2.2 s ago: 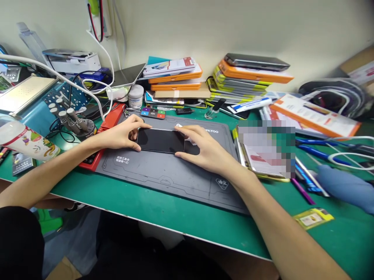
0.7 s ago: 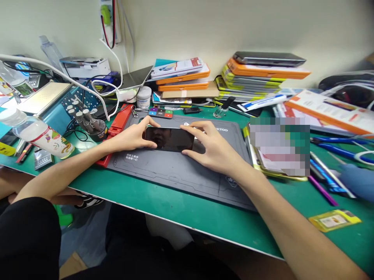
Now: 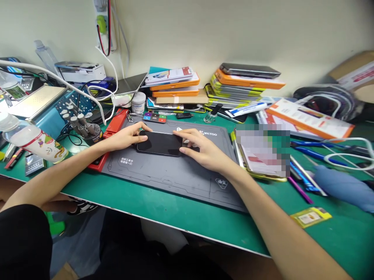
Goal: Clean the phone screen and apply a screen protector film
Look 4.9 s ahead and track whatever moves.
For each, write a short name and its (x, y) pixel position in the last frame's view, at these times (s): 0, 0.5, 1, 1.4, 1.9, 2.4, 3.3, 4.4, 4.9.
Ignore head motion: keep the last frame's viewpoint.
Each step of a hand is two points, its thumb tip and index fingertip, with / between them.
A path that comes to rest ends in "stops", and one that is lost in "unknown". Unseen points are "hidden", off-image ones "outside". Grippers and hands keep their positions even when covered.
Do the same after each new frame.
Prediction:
white cleaning cloth: (186, 138) (186, 138) (186, 138) (186, 138) (186, 138) (184, 135) (172, 148) (160, 143) (171, 142)
left hand: (148, 139)/(150, 134) (148, 142)/(150, 134) (147, 138)/(150, 132) (142, 127)/(143, 133) (145, 131)/(142, 137) (143, 132)/(140, 138) (139, 125)/(137, 133) (140, 130)/(135, 136) (139, 129)/(133, 136)
right hand: (181, 148)/(170, 132) (179, 149)/(170, 133) (179, 148)/(174, 155) (177, 144)/(174, 156) (163, 149)/(157, 153) (187, 137)/(184, 137) (175, 150)/(174, 154) (162, 151)/(157, 149) (175, 148)/(169, 148)

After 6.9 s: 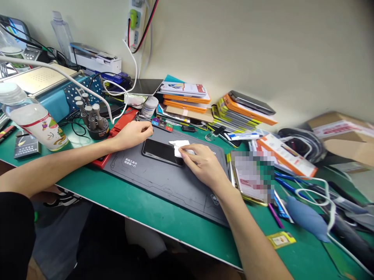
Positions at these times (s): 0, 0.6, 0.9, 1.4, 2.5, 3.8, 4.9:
white cleaning cloth: (181, 147) (184, 147) (183, 146) (174, 145) (159, 156) (195, 148) (176, 149)
left hand: (150, 130)/(143, 137) (150, 130)/(143, 137) (150, 130)/(144, 137) (151, 130)/(144, 137) (150, 133)/(144, 138) (156, 158)/(159, 141) (156, 161)/(163, 139)
right hand: (182, 154)/(176, 155) (187, 155)/(179, 157) (184, 156)/(177, 152) (173, 156)/(167, 148) (163, 167)/(155, 163) (201, 150)/(194, 146) (182, 155)/(171, 152)

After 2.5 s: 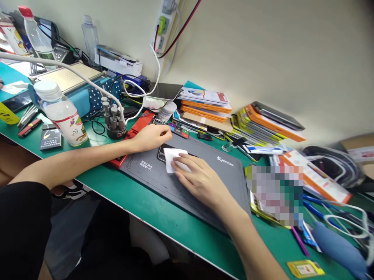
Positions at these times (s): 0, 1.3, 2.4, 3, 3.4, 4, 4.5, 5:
white cleaning cloth: (174, 159) (213, 155) (191, 154) (201, 162) (200, 157) (193, 153) (190, 155) (189, 153)
left hand: (168, 135)/(161, 140) (171, 161)/(175, 144) (171, 164)/(179, 143) (170, 163)/(179, 141) (170, 163)/(178, 142) (170, 165)/(178, 144) stops
right hand: (178, 171)/(169, 166) (219, 158)/(212, 153) (198, 161)/(186, 156) (208, 161)/(199, 165) (202, 158)/(196, 161) (195, 159)/(187, 157) stops

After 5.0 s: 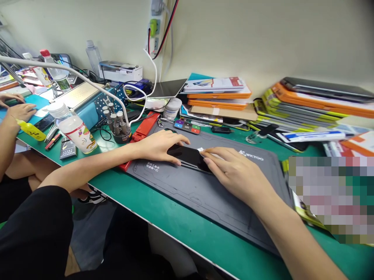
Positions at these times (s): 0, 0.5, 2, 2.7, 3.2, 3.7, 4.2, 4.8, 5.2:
white cleaning cloth: (201, 151) (212, 151) hidden hidden (224, 174) (213, 167) (218, 166) (225, 159) (232, 155)
left hand: (180, 166)/(187, 145) (180, 163)/(187, 143) (179, 153)/(179, 152) (181, 149)/(173, 151) (178, 140)/(159, 149) (178, 140)/(160, 148) (177, 139)/(158, 147) (173, 134)/(177, 135) (179, 151)/(182, 152)
right hand: (207, 160)/(200, 155) (215, 157)/(210, 154) (222, 173)/(212, 176) (222, 171)/(214, 177) (220, 165)/(214, 171) (207, 157)/(200, 153) (213, 156)/(206, 156) (231, 156)/(221, 150) (213, 168)/(205, 159)

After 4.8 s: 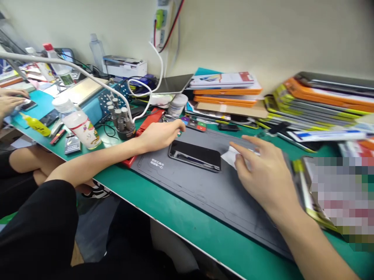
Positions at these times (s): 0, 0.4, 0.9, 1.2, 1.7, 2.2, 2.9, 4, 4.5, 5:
white cleaning cloth: (231, 157) (238, 153) stops
left hand: (177, 131)/(181, 132) (183, 148)/(186, 150) (178, 148)/(185, 151) (181, 145)/(188, 148) (184, 143)/(190, 146) (186, 145)/(190, 149) (184, 160)/(179, 152) (184, 161)/(178, 154) (184, 161)/(178, 157) (183, 161)/(178, 158)
right hand: (237, 154)/(227, 148) (218, 166)/(210, 157) (225, 166)/(213, 165) (223, 168)/(212, 166) (223, 173)/(213, 168) (225, 173)/(213, 168) (237, 169)/(220, 165) (230, 170)/(220, 167) (211, 167)/(216, 147) (212, 167)/(215, 147)

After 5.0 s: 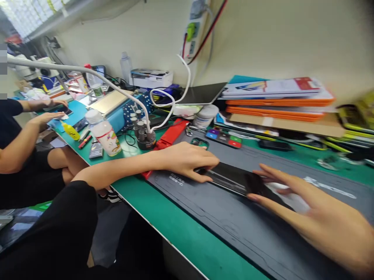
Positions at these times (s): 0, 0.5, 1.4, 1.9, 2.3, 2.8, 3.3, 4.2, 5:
black smartphone: (230, 179) (230, 173) (226, 173) (228, 174) (229, 173) (225, 175) (227, 172) stops
left hand: (211, 178)/(205, 174) (206, 179)/(208, 165) (198, 175)/(211, 152) (200, 173)/(211, 154) (198, 174)/(200, 156) (198, 175)/(199, 156) (198, 173)/(198, 152) stops

